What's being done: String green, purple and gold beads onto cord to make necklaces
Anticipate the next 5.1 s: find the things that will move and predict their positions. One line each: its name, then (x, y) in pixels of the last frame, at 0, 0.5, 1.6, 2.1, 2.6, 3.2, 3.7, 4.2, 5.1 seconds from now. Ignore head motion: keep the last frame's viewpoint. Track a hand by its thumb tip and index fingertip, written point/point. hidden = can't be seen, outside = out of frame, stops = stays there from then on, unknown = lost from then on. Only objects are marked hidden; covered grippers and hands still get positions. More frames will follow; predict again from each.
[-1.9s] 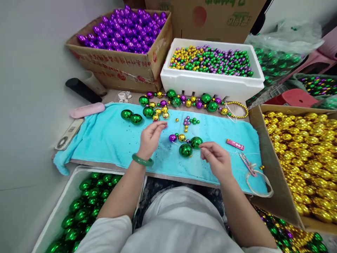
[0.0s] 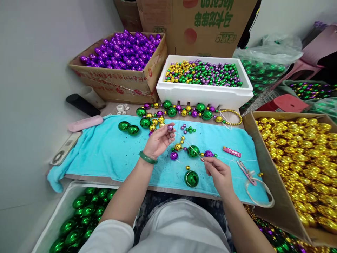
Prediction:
long beading needle: (198, 154) (195, 154) (194, 152) (193, 153) (186, 144) (187, 147) (187, 148) (187, 149) (187, 151)
small purple bead: (170, 128) (173, 134) (200, 156) (198, 157) (199, 155) (197, 154) (197, 156) (196, 156) (194, 157)
medium gold bead: hidden hidden (167, 122) (165, 126) (165, 126) (169, 132) (172, 134) (171, 135) (175, 141)
left hand: (169, 127)/(173, 125) (172, 132)/(177, 131) (167, 123)/(168, 118) (165, 128)/(166, 121) (166, 128)/(163, 121) (167, 132)/(166, 122) (169, 135)/(169, 123) (168, 138)/(167, 124) (172, 144)/(171, 128)
right hand: (205, 162)/(201, 161) (202, 162)/(200, 162) (203, 160)/(201, 160) (202, 161)/(200, 162) (203, 160)/(200, 160) (201, 159)/(199, 160) (200, 159)/(198, 160) (198, 158)/(197, 159) (194, 159)/(194, 161)

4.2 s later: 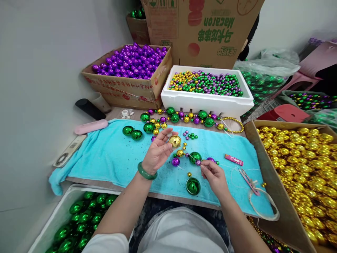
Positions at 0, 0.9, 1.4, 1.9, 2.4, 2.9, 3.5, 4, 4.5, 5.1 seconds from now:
long beading needle: (190, 155) (189, 158) (193, 158) (200, 143) (206, 140) (205, 139) (206, 141) (207, 137) (205, 142) (196, 150)
small purple bead: (199, 162) (196, 164) (197, 163) (209, 161) (214, 159) (213, 156) (215, 158) (216, 156) (215, 158) (209, 162)
medium gold bead: (175, 141) (179, 147) (187, 152) (205, 153) (210, 151) (209, 148) (210, 149) (212, 147) (210, 150) (202, 156)
small green bead: hidden hidden hidden hidden hidden hidden hidden hidden (190, 129) (181, 132)
left hand: (173, 144)/(172, 130) (176, 150)/(175, 134) (187, 156)/(187, 142) (172, 143)/(174, 139) (171, 135)/(172, 134) (173, 134)/(174, 132) (177, 136)/(179, 137) (188, 135)/(189, 135) (190, 131)/(194, 129) (179, 131)/(181, 128)
right hand: (201, 165)/(200, 166) (197, 166)/(196, 168) (198, 165)/(198, 167) (210, 164)/(209, 166) (215, 162)/(214, 163) (215, 159)/(215, 161) (215, 160)/(215, 162) (218, 158)/(218, 161) (218, 162)/(217, 164) (212, 166)/(211, 168)

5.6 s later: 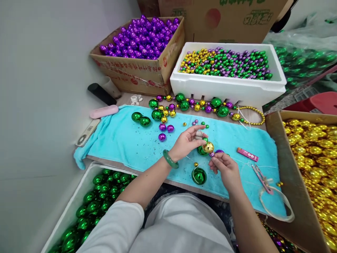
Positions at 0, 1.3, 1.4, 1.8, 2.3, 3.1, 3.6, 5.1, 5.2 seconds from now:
long beading needle: (207, 145) (192, 141) (192, 141) (194, 141) (197, 143) (198, 146) (199, 149) (235, 155) (235, 158)
partly strung bead necklace: (200, 157) (199, 155) (199, 156) (199, 156) (200, 156) (200, 156) (200, 156) (206, 172) (206, 173)
medium gold bead: (209, 148) (200, 150) (200, 151) (201, 150) (203, 151) (205, 153) (206, 155) (217, 173) (217, 173)
small green bead: (205, 141) (194, 143) (194, 143) (195, 143) (197, 144) (199, 147) (200, 148) hidden hidden
medium purple bead: (171, 129) (177, 122) (177, 123) (181, 126) (185, 129) (186, 134) (191, 139) (226, 163) (227, 166)
left hand: (206, 142)/(207, 128) (176, 121)/(175, 119) (176, 121)/(174, 120) (185, 130)/(177, 120) (189, 135)/(181, 121) (189, 137)/(187, 127) (196, 147)/(193, 133) (241, 151)/(242, 156) (242, 152)/(245, 157)
right hand: (211, 157)/(213, 158) (208, 161)/(209, 164) (208, 161)/(209, 163) (209, 161)/(210, 164) (212, 161)/(212, 164) (212, 162)/(213, 164) (212, 162)/(213, 164) (232, 164)/(233, 154) (229, 163)/(228, 159)

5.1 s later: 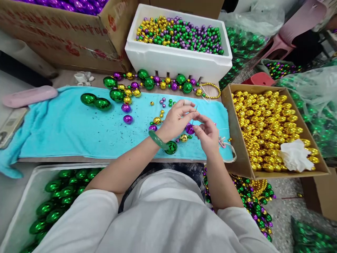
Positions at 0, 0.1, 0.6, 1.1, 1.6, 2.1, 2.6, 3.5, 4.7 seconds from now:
long beading needle: (194, 118) (194, 121) (184, 121) (220, 125) (214, 116) (236, 91) (231, 87) (181, 114) (180, 104)
partly strung bead necklace: (172, 138) (172, 139) (175, 135) (170, 130) (161, 126) (157, 124) (151, 122) (157, 121) (155, 122)
small purple bead: hidden hidden (181, 145) (175, 140) (150, 132) (147, 133) stops
small green bead: hidden hidden (185, 132) (162, 134) stops
medium purple bead: (190, 129) (191, 132) (187, 126) (170, 134) stops
small gold bead: (152, 103) (152, 103) (152, 103) (152, 103) (152, 103) (152, 103) (152, 103) (155, 93) (187, 118)
left hand: (197, 112)/(198, 117) (198, 113)/(200, 117) (180, 113)/(184, 113) (169, 145)/(174, 138) (138, 132)/(149, 130) (135, 133)/(152, 126) (125, 112)/(127, 107) (153, 91)/(157, 90) (137, 98)/(138, 95)
right hand: (192, 126)/(193, 119) (190, 127)/(190, 124) (191, 130)/(191, 133) (219, 125)/(218, 126) (217, 129)/(217, 129) (229, 126)/(228, 126) (218, 120)/(217, 118) (189, 124)/(187, 126) (188, 121)/(188, 122)

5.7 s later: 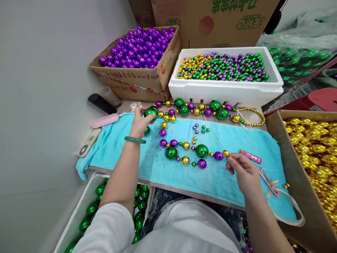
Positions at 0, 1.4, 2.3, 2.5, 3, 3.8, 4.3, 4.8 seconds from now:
long beading needle: (216, 136) (207, 159) (315, 147) outside (309, 132) (281, 128) (265, 128) (265, 132)
partly strung bead necklace: (190, 153) (193, 160) (193, 157) (192, 157) (189, 156) (186, 155) (187, 154) (189, 151)
small gold bead: (226, 153) (212, 163) (298, 178) (325, 181) (291, 172) (272, 166) (261, 165) (261, 167)
large green bead: hidden (197, 148) (308, 161) outside (299, 157) (277, 152) (263, 150) (263, 153)
right hand: (228, 158)/(227, 159) (214, 167)/(213, 169) (297, 184)/(296, 184) (319, 187)/(321, 189) (289, 179)/(293, 179) (270, 171)/(272, 172) (260, 169)/(261, 170) (262, 170)/(261, 171)

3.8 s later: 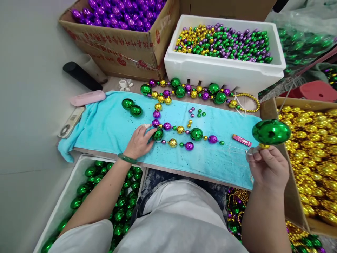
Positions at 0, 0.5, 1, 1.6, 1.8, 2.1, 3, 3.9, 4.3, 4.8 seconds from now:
long beading needle: (281, 108) (265, 108) (263, 113) (251, 112) (249, 116) (229, 121) (230, 117) (229, 117) (232, 117) (232, 118)
partly strung bead necklace: (181, 136) (182, 136) (184, 132) (184, 133) (184, 132) (186, 133) (188, 134) (191, 134) (192, 134) (194, 134)
small gold bead: (265, 145) (254, 145) (254, 146) (248, 145) (248, 148) (235, 147) (236, 142) stops
large green bead: (271, 132) (259, 131) (258, 133) (249, 131) (249, 134) (232, 136) (233, 131) stops
left hand: (152, 140)/(157, 130) (167, 132)/(163, 121) (164, 126)/(167, 114) (166, 127)/(163, 117) (165, 127)/(162, 116) (167, 122)/(165, 117) (178, 122)/(177, 121) (190, 123)/(189, 122) (191, 123)/(191, 124) (193, 122)/(193, 122)
right hand: (263, 150)/(263, 151) (254, 148)/(254, 149) (255, 150)/(253, 151) (248, 147)/(247, 148) (248, 149)/(247, 150) (238, 150)/(238, 151) (237, 144)/(236, 145) (237, 143)/(236, 144) (239, 144)/(238, 144) (240, 145)/(237, 146)

